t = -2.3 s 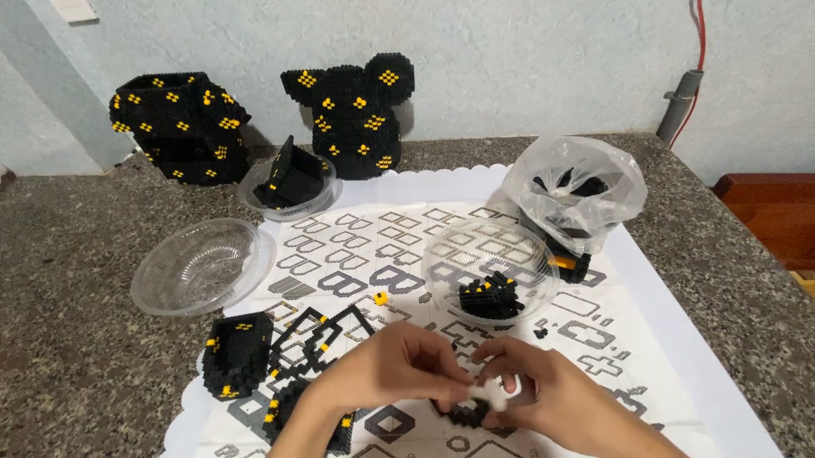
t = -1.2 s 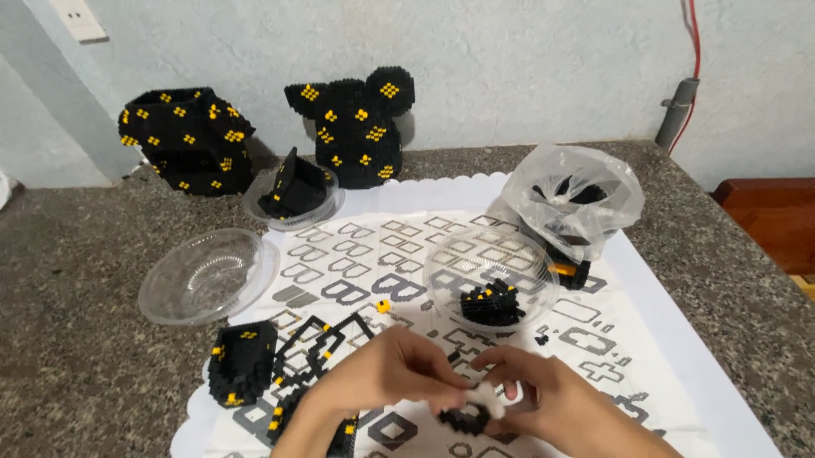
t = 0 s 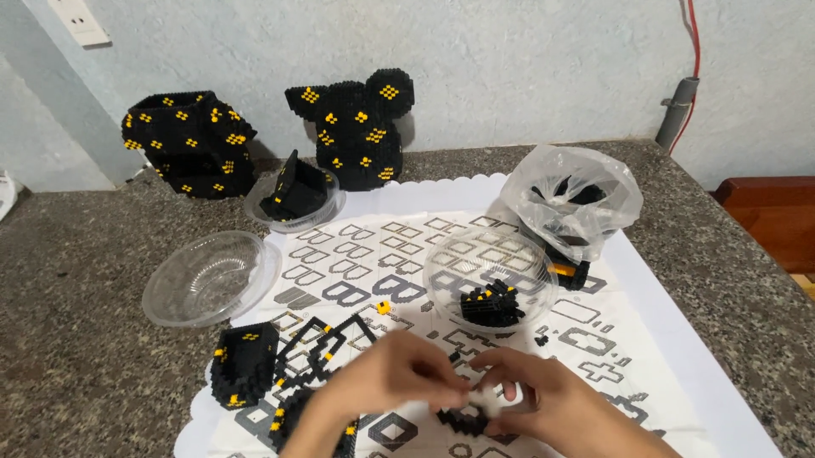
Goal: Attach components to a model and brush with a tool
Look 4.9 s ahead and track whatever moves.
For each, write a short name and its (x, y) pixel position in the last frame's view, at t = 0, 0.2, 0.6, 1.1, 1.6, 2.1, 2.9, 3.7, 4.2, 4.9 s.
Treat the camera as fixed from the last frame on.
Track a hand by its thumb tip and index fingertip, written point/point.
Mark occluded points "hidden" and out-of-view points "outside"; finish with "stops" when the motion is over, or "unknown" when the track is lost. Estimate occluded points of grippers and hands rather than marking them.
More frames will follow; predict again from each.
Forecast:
black brick outline frame: (462, 398) (462, 398) (463, 399) (461, 399) (464, 400) (460, 395) (485, 330) (474, 316) (455, 306) (444, 302)
small white plastic brick tool: (484, 401) (480, 402) (481, 396) (477, 398) (478, 402) hidden hidden (477, 367) stops
left hand: (463, 401)/(458, 399) (460, 404)/(459, 398) (462, 399)/(460, 393) (455, 400)/(455, 394) (461, 403)/(458, 400) (453, 339)/(445, 343) (451, 366)/(458, 353) (472, 347)/(477, 345) (459, 333)/(462, 335) (446, 323)/(452, 318)
right hand: (493, 430)/(472, 370) (495, 432)/(473, 371) (495, 430)/(472, 373) (493, 432)/(470, 373) (494, 434)/(475, 378) (486, 432)/(469, 381) (501, 372)/(507, 352) (513, 347)/(513, 337) (530, 331)/(532, 355) (507, 359)/(511, 317)

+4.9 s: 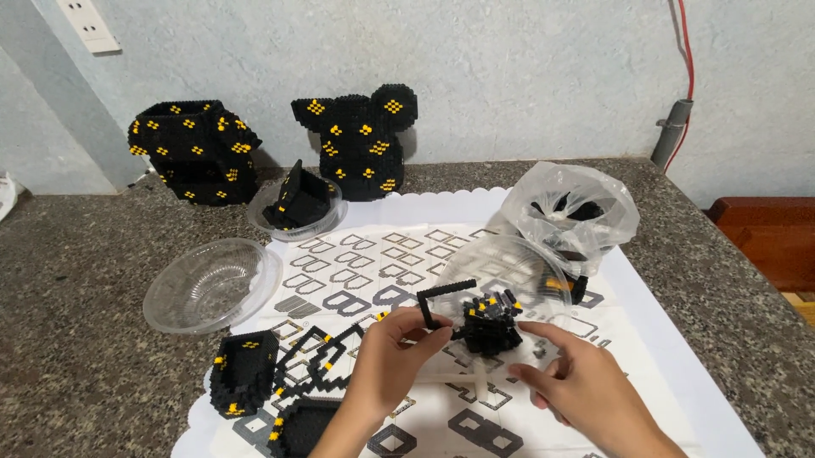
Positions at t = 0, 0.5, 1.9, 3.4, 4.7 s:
black brick outline frame: (446, 312) (451, 313) (452, 308) (473, 331) (474, 330)
clear plastic bowl of small black and yellow bricks: (502, 298) (507, 296) (487, 284) (475, 277) (475, 277)
left hand: (447, 333)/(453, 327) (453, 334)/(459, 329) (451, 332)/(460, 334) (486, 361)/(485, 353) (487, 364)/(488, 356)
right hand: (508, 370)/(512, 328) (518, 354)/(514, 336) (533, 342)/(524, 351) (503, 369)/(490, 345) (511, 360)/(495, 340)

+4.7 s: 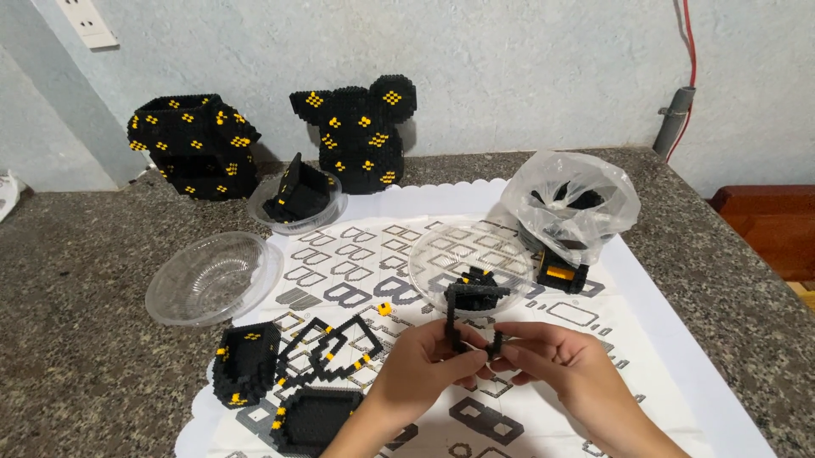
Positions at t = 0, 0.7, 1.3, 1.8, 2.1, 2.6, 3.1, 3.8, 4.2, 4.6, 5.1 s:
left hand: (483, 355)/(485, 347) (483, 357)/(483, 349) (484, 356)/(483, 348) (491, 360)/(488, 352) (461, 341)/(459, 330) (456, 335)/(459, 331) (482, 365)/(476, 320) (483, 366)/(475, 324) (484, 367)/(476, 326) (471, 352)/(468, 317) (471, 365)/(474, 327)
right hand: (508, 351)/(493, 331) (505, 353)/(491, 334) (506, 353)/(489, 334) (501, 360)/(492, 338) (501, 354)/(494, 334) (503, 353)/(493, 337) (502, 353)/(491, 338) (497, 363)/(488, 338) (498, 365)/(489, 337) (498, 359)/(492, 331) (497, 360)/(499, 373)

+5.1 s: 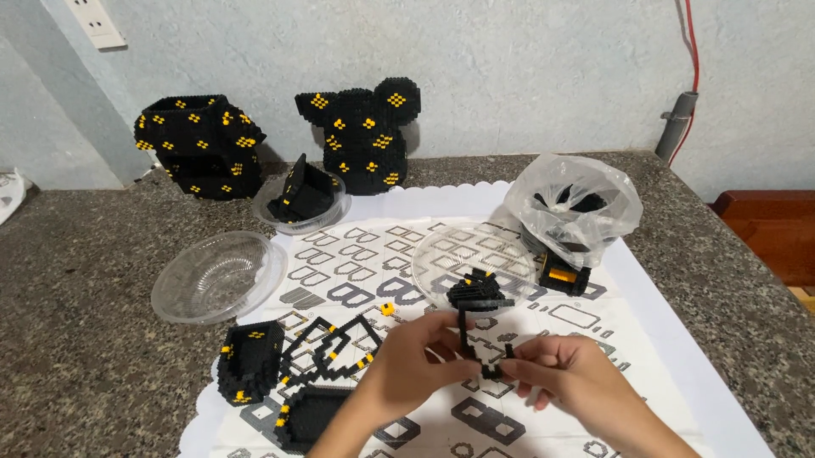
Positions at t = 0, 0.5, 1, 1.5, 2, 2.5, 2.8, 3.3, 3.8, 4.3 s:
black brick outline frame: (484, 338) (489, 368) (495, 372) stops
small white plastic brick tool: hidden hidden (507, 362) (505, 379) (519, 374) (509, 388) (513, 382) (524, 384) (515, 393) (514, 387)
left hand: (477, 370)/(479, 331) (415, 365)/(415, 367) (489, 364)/(490, 368) (489, 389)/(484, 391) (500, 387)/(493, 386) (489, 400)/(494, 394) (500, 386)/(488, 398) (507, 395)/(505, 394) (497, 405)/(500, 400) (497, 395)/(504, 386)
right hand: (502, 364)/(504, 378) (510, 392)/(536, 414) (524, 390)/(513, 362) (530, 387)/(516, 368) (525, 382)/(513, 368) (555, 384)/(514, 374) (557, 384)/(519, 375) (566, 382)/(515, 370) (559, 385)/(511, 366) (562, 384)/(507, 365)

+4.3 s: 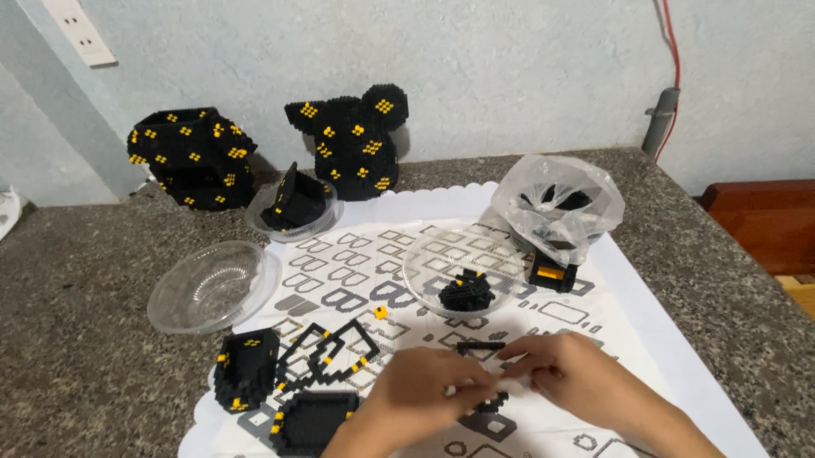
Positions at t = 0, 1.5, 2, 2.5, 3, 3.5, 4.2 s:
black brick outline frame: (481, 375) (470, 357) (474, 362) (482, 388) (485, 385) (486, 392) (486, 392)
clear plastic bowl of small black and yellow bricks: (465, 271) (465, 271) (465, 271) (465, 271) (465, 271) (466, 276) (472, 291)
left hand: (488, 394)/(495, 385) (456, 335)/(463, 321) (461, 341)/(468, 326) (476, 358)/(480, 351) (456, 336)/(455, 325) (450, 341)/(454, 317) (461, 355)/(465, 352)
right hand: (553, 381)/(498, 364) (499, 391)/(485, 359) (498, 391)/(489, 366) (502, 365)/(491, 345) (510, 354)/(503, 347) (534, 326)/(515, 333) (520, 331)/(515, 348)

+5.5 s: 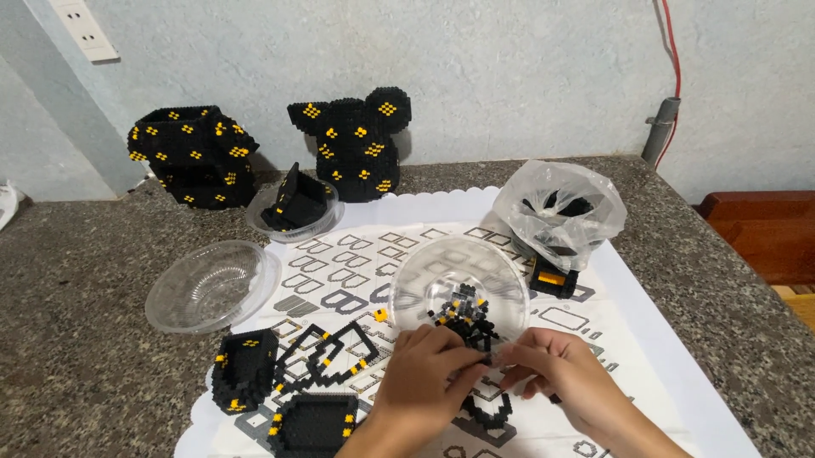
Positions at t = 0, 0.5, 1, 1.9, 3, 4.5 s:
black brick outline frame: (485, 396) (483, 389) (486, 390) (478, 371) (474, 364) (471, 340)
clear plastic bowl of small black and yellow bricks: (460, 298) (481, 278) stops
left hand: (484, 368)/(484, 357) (478, 365)/(475, 355) (488, 364)/(484, 355) (487, 416)/(492, 385) (496, 407)/(492, 361) (491, 366)/(488, 354)
right hand: (500, 352)/(504, 365) (526, 319)/(509, 333) (488, 362)/(496, 365) (517, 350)/(505, 342) (495, 378)/(492, 369) (508, 351)/(496, 338)

